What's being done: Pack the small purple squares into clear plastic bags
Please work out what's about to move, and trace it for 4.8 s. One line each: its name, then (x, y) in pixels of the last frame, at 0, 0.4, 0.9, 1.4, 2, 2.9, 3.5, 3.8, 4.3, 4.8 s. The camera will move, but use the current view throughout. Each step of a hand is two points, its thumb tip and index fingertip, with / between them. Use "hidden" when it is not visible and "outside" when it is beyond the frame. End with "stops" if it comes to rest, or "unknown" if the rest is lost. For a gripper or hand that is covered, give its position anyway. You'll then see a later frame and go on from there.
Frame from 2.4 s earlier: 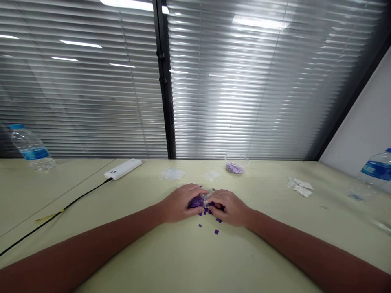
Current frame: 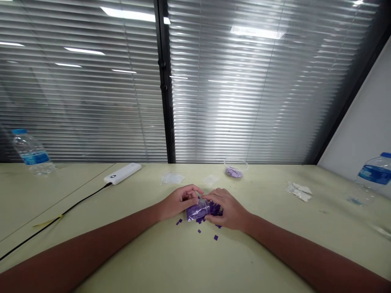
small clear plastic bag: (198, 209) (198, 208) (207, 196) (204, 204) (205, 201) (204, 206) (205, 205) (204, 202) (203, 202) (202, 197)
left hand: (200, 200)/(203, 195) (194, 187)/(201, 189) (199, 197)/(197, 204) (200, 212)/(197, 210) (200, 201)/(195, 207) (200, 210)/(198, 209) (200, 208)/(198, 208) (200, 204)/(196, 206) (197, 203)/(196, 206) (194, 199)/(193, 203)
right hand: (206, 218)/(202, 200) (207, 219)/(207, 206) (210, 201)/(211, 193) (208, 212)/(209, 204) (209, 209)/(208, 202) (212, 203)/(211, 204) (211, 204)/(210, 207) (210, 205)/(211, 208) (210, 205)/(212, 208) (211, 202)/(212, 205)

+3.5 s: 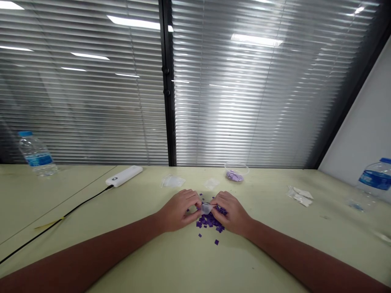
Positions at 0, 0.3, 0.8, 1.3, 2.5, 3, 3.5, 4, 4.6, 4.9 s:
small clear plastic bag: (206, 208) (205, 206) (204, 206) (203, 201) (203, 210) (196, 203) (195, 206) stops
left hand: (201, 212)/(199, 212) (201, 207)/(197, 209) (198, 207)/(197, 210) (195, 202)/(194, 206) (202, 217)/(210, 201) (194, 208)/(197, 199) (197, 213)/(201, 201) (203, 221)/(203, 203) (203, 215)/(202, 204) (203, 214)/(203, 202)
right hand: (212, 208)/(211, 211) (211, 209)/(212, 212) (211, 209)/(213, 212) (212, 205)/(213, 209) (216, 204)/(217, 212) (207, 223)/(206, 210) (210, 213)/(208, 214) (211, 210)/(209, 212) (211, 207)/(211, 212) (211, 206)/(207, 209)

